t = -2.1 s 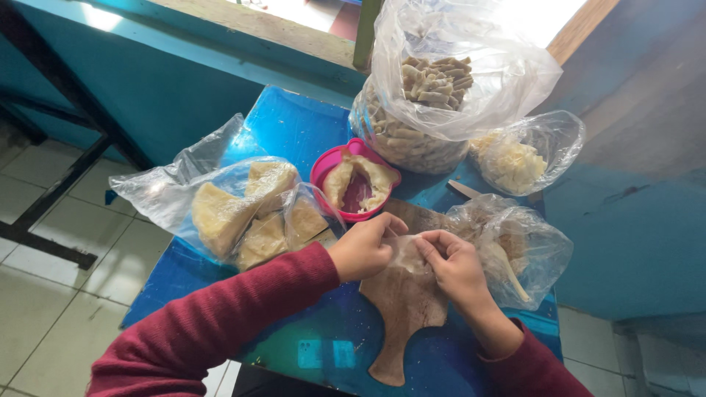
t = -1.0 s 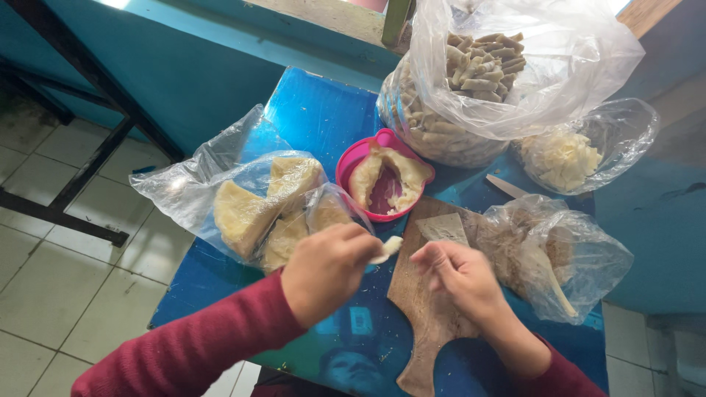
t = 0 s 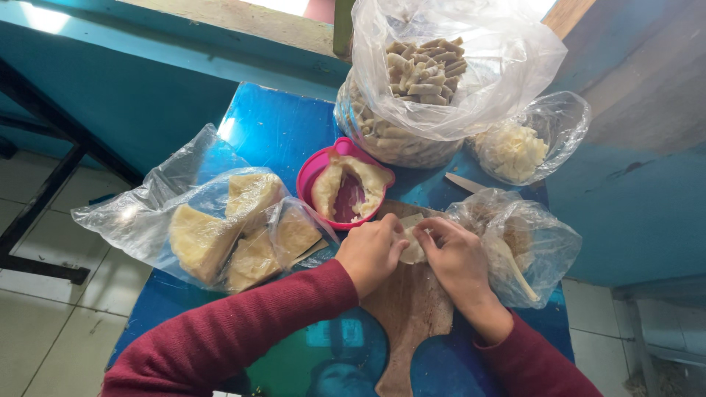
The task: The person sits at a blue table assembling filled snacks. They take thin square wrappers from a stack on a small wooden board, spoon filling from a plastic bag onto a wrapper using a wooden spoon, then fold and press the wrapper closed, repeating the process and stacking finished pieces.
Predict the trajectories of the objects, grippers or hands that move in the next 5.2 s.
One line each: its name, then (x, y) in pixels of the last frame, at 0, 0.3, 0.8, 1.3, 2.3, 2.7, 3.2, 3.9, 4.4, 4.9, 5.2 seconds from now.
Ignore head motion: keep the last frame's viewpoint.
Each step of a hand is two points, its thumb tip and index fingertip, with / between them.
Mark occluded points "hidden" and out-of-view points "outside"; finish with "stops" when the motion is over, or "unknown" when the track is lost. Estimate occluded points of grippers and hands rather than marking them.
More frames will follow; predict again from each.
stack of pale wrappers: (296, 234) (296, 234) (296, 234) (296, 234) (304, 237) (321, 230) (413, 197) (404, 269) (400, 270) (395, 285) (396, 277)
left hand: (406, 245)/(396, 233) (405, 241)/(396, 226) (400, 247)/(389, 236) (393, 253)/(379, 241) (296, 219)/(301, 213) (319, 236)/(306, 220) (404, 195)/(407, 172) (388, 254)/(415, 250) (388, 278)/(414, 257) (366, 254)/(401, 249) (378, 264)/(409, 264)
right hand: (416, 232)/(420, 226) (415, 229)/(425, 223) (423, 239)/(431, 235) (422, 237)/(432, 234) (411, 243)/(419, 236) (411, 244)/(418, 236) (316, 262)/(300, 244) (457, 229)/(458, 217) (417, 267)/(425, 260) (428, 288)/(418, 272) (424, 270)/(425, 265)

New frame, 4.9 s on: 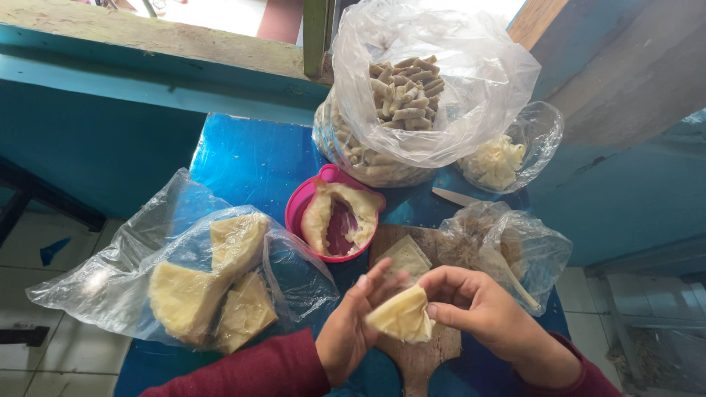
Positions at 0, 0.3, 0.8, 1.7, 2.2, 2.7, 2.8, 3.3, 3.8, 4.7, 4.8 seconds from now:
stack of pale wrappers: (402, 315) (400, 305) (393, 302) (366, 279) (388, 297) (381, 291) (378, 293) (369, 283) (393, 308) (370, 286) (370, 287)
thin pale wrapper: hidden hidden hidden (402, 276) (403, 261) (403, 261) (403, 261) (403, 261) hidden hidden hidden
thin pale wrapper: hidden hidden hidden hidden hidden (405, 293) (409, 293) (405, 285) (408, 272) hidden hidden
left hand: (362, 280)/(395, 268) (375, 288)/(405, 282) (374, 289)/(400, 278) (356, 290)/(356, 260) (373, 306)/(385, 271) (364, 300)/(374, 266) (362, 298)/(371, 266) (355, 296)/(361, 262) (380, 310)/(394, 279) (353, 293)/(361, 261) (353, 293)/(362, 262)
right hand: (429, 307)/(417, 291) (422, 288)/(422, 282) (414, 300)/(418, 291) (416, 275)/(425, 268) (407, 289)/(407, 280) (416, 296)/(419, 294) (420, 296)/(422, 292) (419, 287)/(426, 277) (413, 302)/(410, 289) (420, 293)/(423, 286) (418, 291)/(422, 285)

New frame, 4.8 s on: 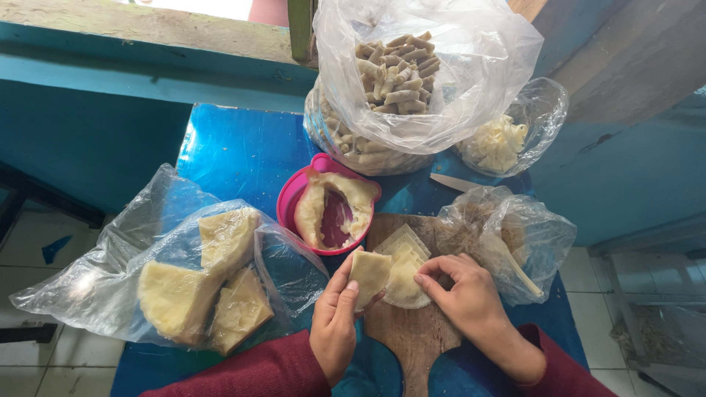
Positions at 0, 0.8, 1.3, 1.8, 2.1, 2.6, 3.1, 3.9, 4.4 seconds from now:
stack of pale wrappers: (370, 277) (371, 278) (376, 284) (386, 289) (395, 306) (390, 304) (382, 288) (369, 276) (395, 305)
thin pale wrapper: (407, 285) (410, 262) hidden hidden hidden hidden hidden hidden hidden
thin pale wrapper: hidden (401, 286) (409, 296) (412, 303) hidden hidden hidden hidden hidden
thin pale wrapper: hidden hidden hidden hidden hidden (401, 291) (404, 309) (411, 310) (422, 320)
left hand: (352, 284)/(360, 252) (356, 285)/(367, 256) (359, 289)/(371, 259) (366, 297)/(380, 265) (374, 304)/(396, 278) (371, 297)/(395, 273) (365, 284)/(376, 259) (355, 277)/(363, 250) (381, 304)/(399, 278)
right hand: (419, 280)/(422, 272) (419, 294)/(419, 285) (417, 294)/(419, 290) (418, 287)/(423, 270) (415, 298)/(413, 283) (416, 312)/(412, 296) (411, 351)/(411, 345) (425, 298)/(428, 290) (412, 302)/(416, 285)

